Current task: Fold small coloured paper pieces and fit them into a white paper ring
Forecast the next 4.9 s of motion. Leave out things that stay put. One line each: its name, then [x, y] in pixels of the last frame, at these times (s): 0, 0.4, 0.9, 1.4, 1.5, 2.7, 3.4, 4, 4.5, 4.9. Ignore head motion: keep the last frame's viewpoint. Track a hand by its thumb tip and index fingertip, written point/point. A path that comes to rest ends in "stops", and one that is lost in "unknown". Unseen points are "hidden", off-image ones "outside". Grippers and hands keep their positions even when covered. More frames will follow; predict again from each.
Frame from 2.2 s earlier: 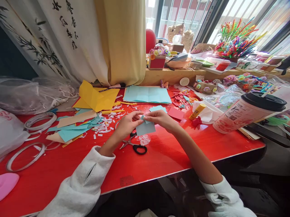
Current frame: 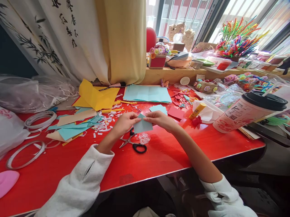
small light blue folded paper: [143, 125] [143, 125] [143, 128] [141, 129] [141, 127] [144, 124] [144, 127] [143, 126] [142, 123] [139, 120]
left hand: [142, 119]/[140, 121] [142, 122]/[139, 125] [143, 117]/[141, 119] [141, 117]/[140, 120] [142, 116]/[141, 119] [143, 119]/[137, 124] [143, 116]/[143, 117] [142, 117]/[138, 122] [141, 115]/[138, 121] [142, 113]/[140, 112]
right hand: [144, 118]/[146, 124] [144, 119]/[147, 125] [142, 121]/[148, 126] [142, 120]/[143, 125] [143, 118]/[143, 123] [144, 115]/[145, 120] [142, 117]/[145, 122] [141, 122]/[148, 126] [143, 119]/[145, 123] [145, 113]/[144, 112]

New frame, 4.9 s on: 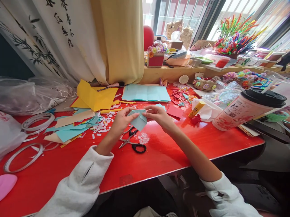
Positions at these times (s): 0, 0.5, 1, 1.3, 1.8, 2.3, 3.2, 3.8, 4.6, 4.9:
small light blue folded paper: [138, 120] [137, 119] [139, 121] [139, 121] [140, 121] [142, 123] [143, 124] [144, 124] stops
left hand: [141, 113]/[139, 111] [138, 113]/[139, 107] [139, 113]/[141, 109] [140, 113]/[142, 112] [141, 113]/[143, 111] [142, 116]/[143, 116] [145, 119]/[141, 121] [143, 120]/[142, 123] [145, 122]/[143, 124] [146, 123]/[141, 128]
right hand: [143, 113]/[143, 112] [144, 113]/[141, 111] [145, 112]/[144, 112] [145, 113]/[145, 114] [144, 112]/[143, 113] [144, 112]/[143, 114] [145, 108]/[145, 116] [144, 111]/[145, 115] [143, 112]/[147, 119] [144, 110]/[147, 118]

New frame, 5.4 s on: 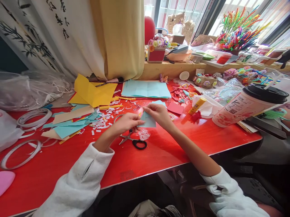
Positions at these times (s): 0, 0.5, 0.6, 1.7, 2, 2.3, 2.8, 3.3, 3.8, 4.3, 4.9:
small light blue folded paper: [148, 120] [146, 121] [146, 122] [145, 121] [147, 122] [148, 117] [147, 121] [145, 123] [145, 125] [145, 125] [152, 125]
left hand: [146, 123]/[140, 125] [146, 119]/[143, 123] [145, 118]/[142, 123] [141, 111]/[140, 115] [145, 114]/[145, 110] [142, 112]/[144, 109] [143, 112]/[145, 111] [143, 111]/[143, 112] [144, 114]/[143, 114] [144, 112]/[143, 116] [144, 115]/[145, 116]
right hand: [144, 106]/[147, 114] [143, 109]/[144, 115] [143, 109]/[144, 115] [141, 121]/[143, 123] [144, 120]/[143, 120] [146, 113]/[143, 113] [144, 114]/[144, 120] [142, 117]/[145, 122] [141, 120]/[150, 123] [141, 121]/[151, 122] [146, 121]/[157, 123]

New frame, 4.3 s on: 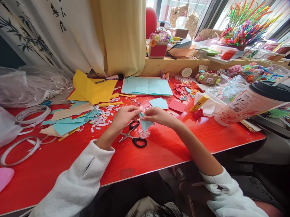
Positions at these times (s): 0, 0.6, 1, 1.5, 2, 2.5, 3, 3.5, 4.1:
small light blue folded paper: [145, 123] [152, 123] [151, 122] [150, 122] [149, 122] [147, 123] [144, 122] [139, 119] [141, 114]
left hand: [144, 109]/[143, 113] [145, 113]/[145, 114] [144, 114]/[146, 112] [145, 112]/[143, 117] [144, 109]/[142, 117] [143, 112]/[141, 117] [143, 111]/[140, 115] [140, 110]/[135, 114] [144, 113]/[136, 117]
right hand: [142, 119]/[151, 120] [147, 119]/[158, 120] [145, 117]/[154, 121] [143, 117]/[153, 121] [142, 120]/[155, 119] [142, 117]/[149, 123] [141, 117]/[145, 122] [142, 119]/[141, 124] [142, 113]/[141, 114]

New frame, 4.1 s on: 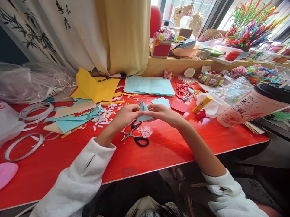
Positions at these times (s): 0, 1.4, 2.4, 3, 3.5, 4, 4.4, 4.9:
small light blue folded paper: [144, 113] [151, 107] [147, 105] [146, 104] stops
left hand: [146, 112]/[138, 116] [147, 112]/[149, 110] [145, 105]/[143, 108] [144, 105]/[143, 107] [144, 106]/[140, 103] [144, 103]/[143, 108] [145, 105]/[143, 110] [145, 105]/[142, 112]
right hand: [145, 112]/[144, 113] [151, 105]/[147, 108] [150, 106]/[143, 106] [148, 108]/[142, 106] [145, 113]/[140, 105] [149, 105]/[141, 104] [148, 105]/[145, 108] [147, 106]/[145, 110]

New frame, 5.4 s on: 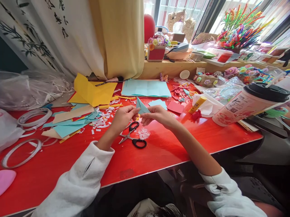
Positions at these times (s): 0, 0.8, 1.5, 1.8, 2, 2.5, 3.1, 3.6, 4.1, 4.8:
left hand: [141, 107]/[139, 115] [140, 109]/[140, 107] [139, 111]/[138, 114] [139, 107]/[139, 107] [143, 110]/[141, 114] [143, 111]/[142, 114] [139, 111]/[136, 114] [137, 110]/[138, 115] [138, 112]/[139, 106] [142, 119]/[146, 113]
right hand: [141, 115]/[142, 118] [145, 112]/[144, 116] [145, 115]/[144, 118] [144, 114]/[144, 116] [144, 113]/[143, 116] [142, 115]/[143, 119] [145, 115]/[140, 114] [141, 113]/[137, 114] [143, 109]/[140, 99] [146, 106]/[145, 109]

